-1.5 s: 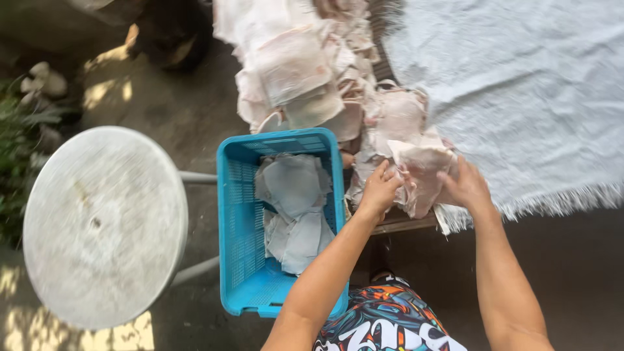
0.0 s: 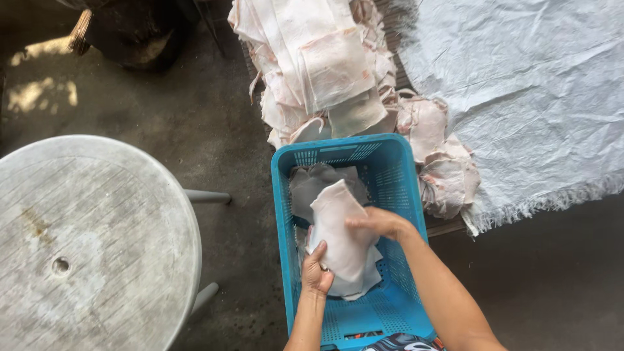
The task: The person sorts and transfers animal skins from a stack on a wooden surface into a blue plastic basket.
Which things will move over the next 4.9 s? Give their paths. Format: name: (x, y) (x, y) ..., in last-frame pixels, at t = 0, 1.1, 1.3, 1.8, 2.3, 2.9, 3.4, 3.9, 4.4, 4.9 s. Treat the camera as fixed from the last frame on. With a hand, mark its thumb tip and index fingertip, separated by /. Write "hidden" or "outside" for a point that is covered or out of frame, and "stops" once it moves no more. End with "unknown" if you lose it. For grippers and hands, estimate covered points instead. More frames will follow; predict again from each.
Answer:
bunch of pale pink skins: (340, 230) (325, 254) (330, 241) (375, 225) (470, 159) (441, 169) stops
bunch of pale pink skins: hidden hidden hidden hidden hidden (430, 242) (348, 248) (346, 239) (343, 250) (340, 252)
left hand: (323, 246)/(318, 228) (321, 265)/(317, 243) (330, 256)/(326, 229) (394, 234)/(375, 207) (532, 173)/(507, 132) (407, 193)/(392, 176) (332, 240)/(323, 228) (352, 250)/(346, 237) (350, 246)/(340, 226) (346, 245)/(338, 230)
right hand: (347, 224)/(345, 217) (341, 229)/(331, 220) (369, 233)/(352, 224) (466, 214)/(428, 209) (583, 172)/(564, 147) (467, 171)/(468, 155) (352, 241)/(369, 237) (355, 226)/(346, 228) (358, 237)/(382, 236) (349, 240)/(343, 230)

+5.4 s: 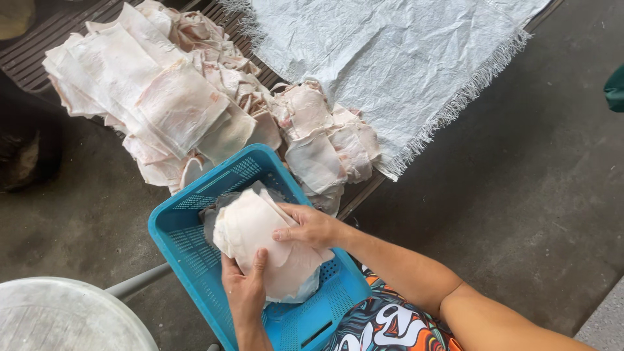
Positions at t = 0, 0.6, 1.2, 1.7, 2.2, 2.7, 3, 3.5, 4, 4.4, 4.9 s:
bunch of pale pink skins: (265, 242) (337, 153) (355, 134) (355, 134) (355, 134) (355, 134) (355, 134) (355, 134) (355, 134) hidden hidden
bunch of pale pink skins: (246, 223) (246, 223) (246, 223) (252, 222) (245, 261) (256, 271) (257, 268) (235, 238) (259, 188) (333, 141) (327, 148)
left hand: (264, 249)/(239, 229) (348, 151)/(332, 139) (258, 230)/(247, 220) (270, 293)/(266, 285) (230, 274)/(239, 269) (239, 276)/(241, 270) (239, 274)/(243, 267) (232, 265)/(203, 254) (243, 185)/(229, 207) (321, 145)/(311, 148) (285, 194)/(276, 184)
right hand: (276, 233)/(260, 211) (362, 135)/(353, 110) (308, 189)/(300, 187) (240, 244)/(246, 221) (237, 262)/(241, 254) (246, 221)/(255, 204) (253, 231)/(252, 225) (249, 240)/(234, 225) (288, 196)/(283, 187) (355, 125)/(350, 102) (326, 150)/(325, 128)

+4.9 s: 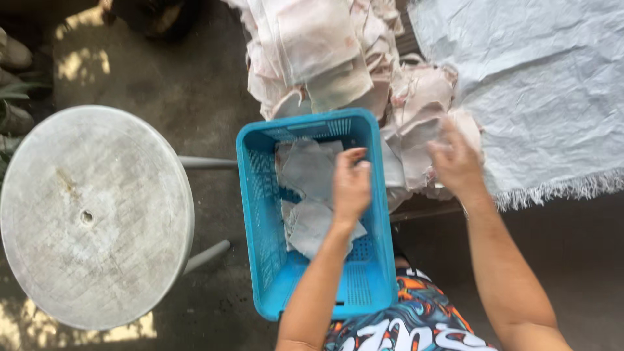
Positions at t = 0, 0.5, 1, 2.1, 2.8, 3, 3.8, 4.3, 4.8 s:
bunch of pale pink skins: (312, 228) (312, 222) (300, 217) (278, 224) (339, 165) (370, 138) (409, 106) stops
bunch of pale pink skins: (309, 169) (309, 169) (309, 169) (309, 169) (309, 169) (309, 169) (309, 169) (309, 160) (292, 208)
left hand: (364, 164)/(360, 151) (282, 229)/(277, 222) (279, 218)/(277, 215) (261, 215)/(267, 206) (346, 187)/(337, 170) (397, 154)/(387, 137) (297, 160)/(297, 151) (282, 214)/(282, 210) (275, 209)/(279, 203)
right hand: (425, 145)/(439, 123) (314, 222)/(330, 203) (294, 223)/(294, 225) (303, 231)/(296, 216) (396, 221)/(385, 187) (446, 184)/(437, 147) (363, 143)/(364, 130) (312, 172)/(318, 164) (290, 187)/(298, 187)

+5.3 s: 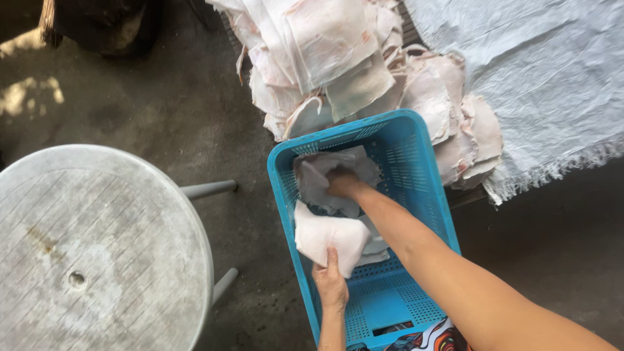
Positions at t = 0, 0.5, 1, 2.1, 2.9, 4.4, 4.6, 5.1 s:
bunch of pale pink skins: (330, 239) (348, 222) (379, 220) (458, 96) (447, 96) stops
bunch of pale pink skins: (373, 240) (373, 240) (373, 240) (373, 240) (348, 237) (322, 218) (333, 241) (338, 243)
left hand: (332, 249)/(333, 239) (350, 234)/(339, 222) (380, 249)/(360, 217) (448, 169)/(437, 150) (334, 257)/(320, 244) (339, 239)/(335, 226) (344, 248)/(339, 235) (354, 249)/(342, 225)
right hand: (325, 193)/(327, 180) (390, 208)/(358, 209) (449, 247)/(415, 212) (484, 107)/(489, 90) (359, 240)/(351, 212) (329, 224)/(333, 223) (330, 234)/(339, 228) (375, 215)/(352, 223)

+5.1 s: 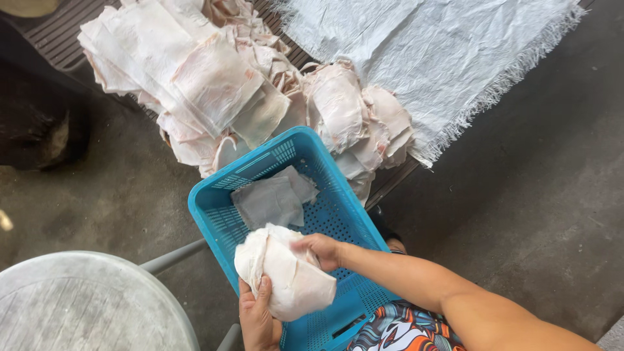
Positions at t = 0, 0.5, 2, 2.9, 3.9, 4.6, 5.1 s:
bunch of pale pink skins: (283, 271) (290, 213) (339, 111) (339, 111) (339, 111) (339, 111) hidden
bunch of pale pink skins: (273, 199) hidden (276, 209) (282, 249) (290, 251) (364, 150) (364, 92)
left hand: (267, 278)/(256, 259) (296, 239)/(269, 207) (300, 271)/(294, 262) (270, 269)/(277, 255) (278, 272)/(270, 252) (361, 186)/(328, 164) (344, 163)/(308, 145)
right hand: (291, 237)/(277, 251) (319, 218)/(296, 189) (265, 220)/(264, 190) (268, 244)/(272, 243) (291, 234)/(277, 229) (396, 128)/(368, 126) (406, 50)/(376, 50)

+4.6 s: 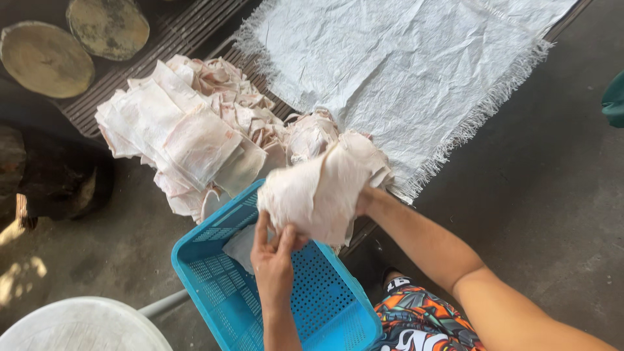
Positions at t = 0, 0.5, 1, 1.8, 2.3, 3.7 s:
bunch of pale pink skins: (322, 190) (322, 136) (306, 142) (306, 142) (306, 142) hidden
single pale skin piece: (240, 248) (240, 248) (240, 248) (250, 244) (246, 286) (289, 147)
left hand: (291, 232)/(268, 211) (275, 211)/(250, 195) (248, 281)/(242, 274) (248, 304)/(247, 297) (222, 291)/(238, 280) (262, 274)/(238, 276)
right hand: (332, 174)/(309, 172) (335, 106)/(312, 107) (281, 209)/(277, 205) (260, 245)/(260, 241) (249, 285)/(237, 271) (286, 203)/(284, 173)

